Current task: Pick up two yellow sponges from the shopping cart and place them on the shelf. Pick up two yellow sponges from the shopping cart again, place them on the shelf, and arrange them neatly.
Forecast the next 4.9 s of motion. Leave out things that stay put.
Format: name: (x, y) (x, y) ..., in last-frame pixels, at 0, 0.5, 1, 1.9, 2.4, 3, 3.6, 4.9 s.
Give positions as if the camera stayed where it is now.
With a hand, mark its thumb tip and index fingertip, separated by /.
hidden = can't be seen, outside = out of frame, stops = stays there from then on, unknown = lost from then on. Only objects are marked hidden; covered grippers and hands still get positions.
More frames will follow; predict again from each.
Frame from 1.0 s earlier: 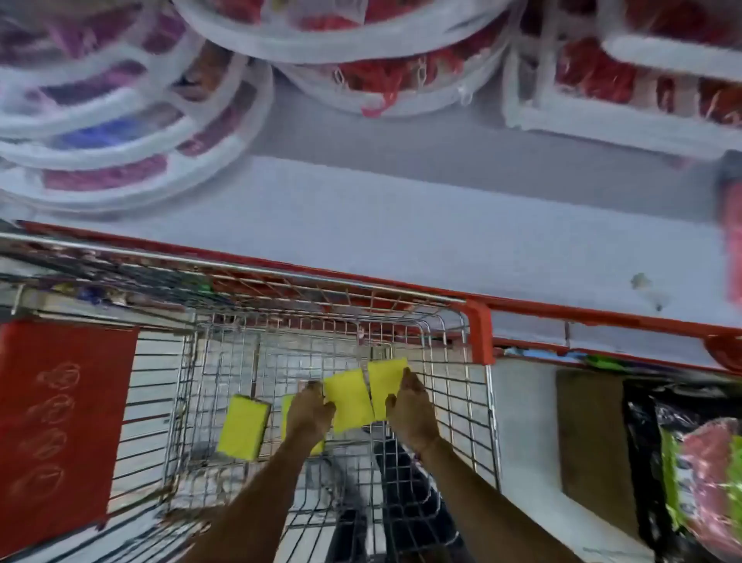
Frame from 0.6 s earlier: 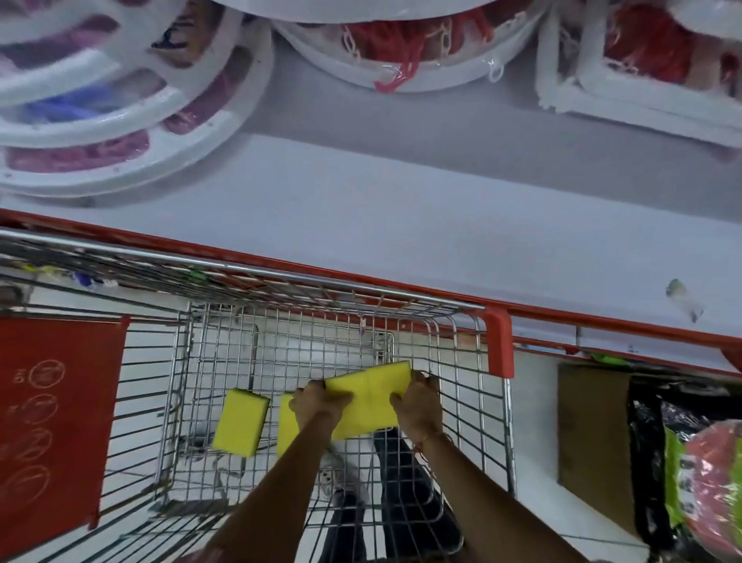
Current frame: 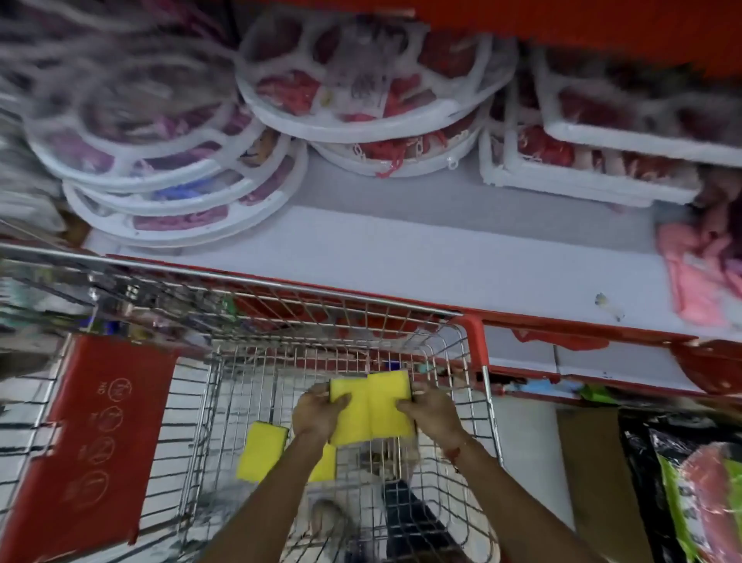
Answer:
yellow sponge: (350, 410) (353, 312) outside outside stops
yellow sponge: (391, 404) (430, 309) outside outside outside stops
yellow sponge: (262, 452) (262, 452) (262, 452) (262, 452) (262, 452) (262, 452) (265, 448) (331, 383)
yellow sponge: (322, 463) (322, 463) (322, 463) (322, 463) (322, 463) (322, 463) (322, 463) (408, 384)
left hand: (352, 394)/(338, 394) (340, 290)/(331, 280) outside outside outside (296, 312)/(304, 311) (283, 444)/(257, 441) (328, 392)/(320, 373)
right hand: (397, 403)/(403, 390) (453, 302)/(454, 287) outside outside outside (379, 346)/(375, 341) (346, 452)/(349, 451) (425, 388)/(425, 383)

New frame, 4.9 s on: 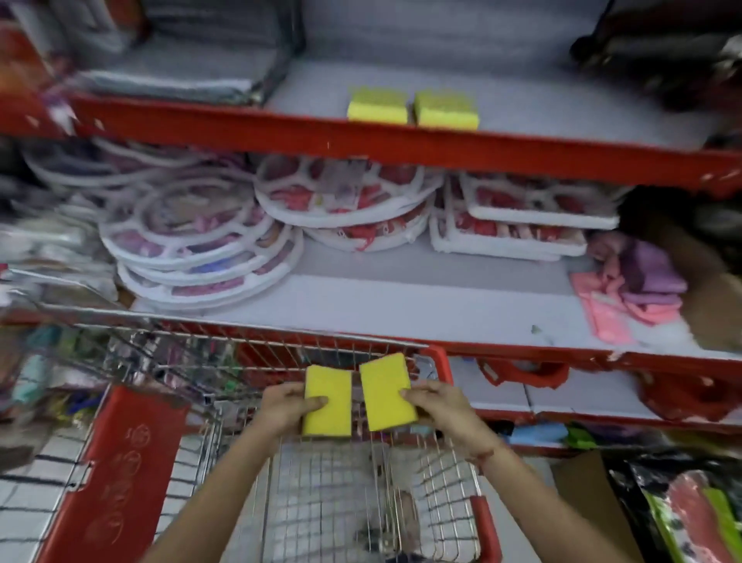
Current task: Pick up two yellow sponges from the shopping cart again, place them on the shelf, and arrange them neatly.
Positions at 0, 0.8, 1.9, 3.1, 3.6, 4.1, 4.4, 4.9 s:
yellow sponge: (378, 107) (378, 107) (378, 107) (404, 110) (396, 104) stops
yellow sponge: (445, 111) (445, 111) (445, 111) (451, 115) (447, 113) (461, 116) (459, 117) (451, 111)
yellow sponge: (328, 402) (511, 84) (536, 108) (536, 108) (536, 108) (521, 108) stops
yellow sponge: (387, 391) (588, 95) (625, 91) (625, 91) (625, 91) (625, 91) (625, 91) (609, 89)
left hand: (326, 406)/(319, 396) (488, 98)/(480, 100) (499, 49)/(457, 30) (425, 109)/(413, 96) (440, 99)/(425, 82) (457, 110)/(448, 97) (457, 111)/(448, 96) (499, 117)/(491, 102)
right hand: (401, 396)/(402, 396) (625, 89)/(598, 101) (534, 49)/(541, 32) (451, 114)/(443, 104) (464, 94)/(460, 78) (507, 114)/(499, 128) (502, 110)/(492, 108) (577, 116)/(566, 130)

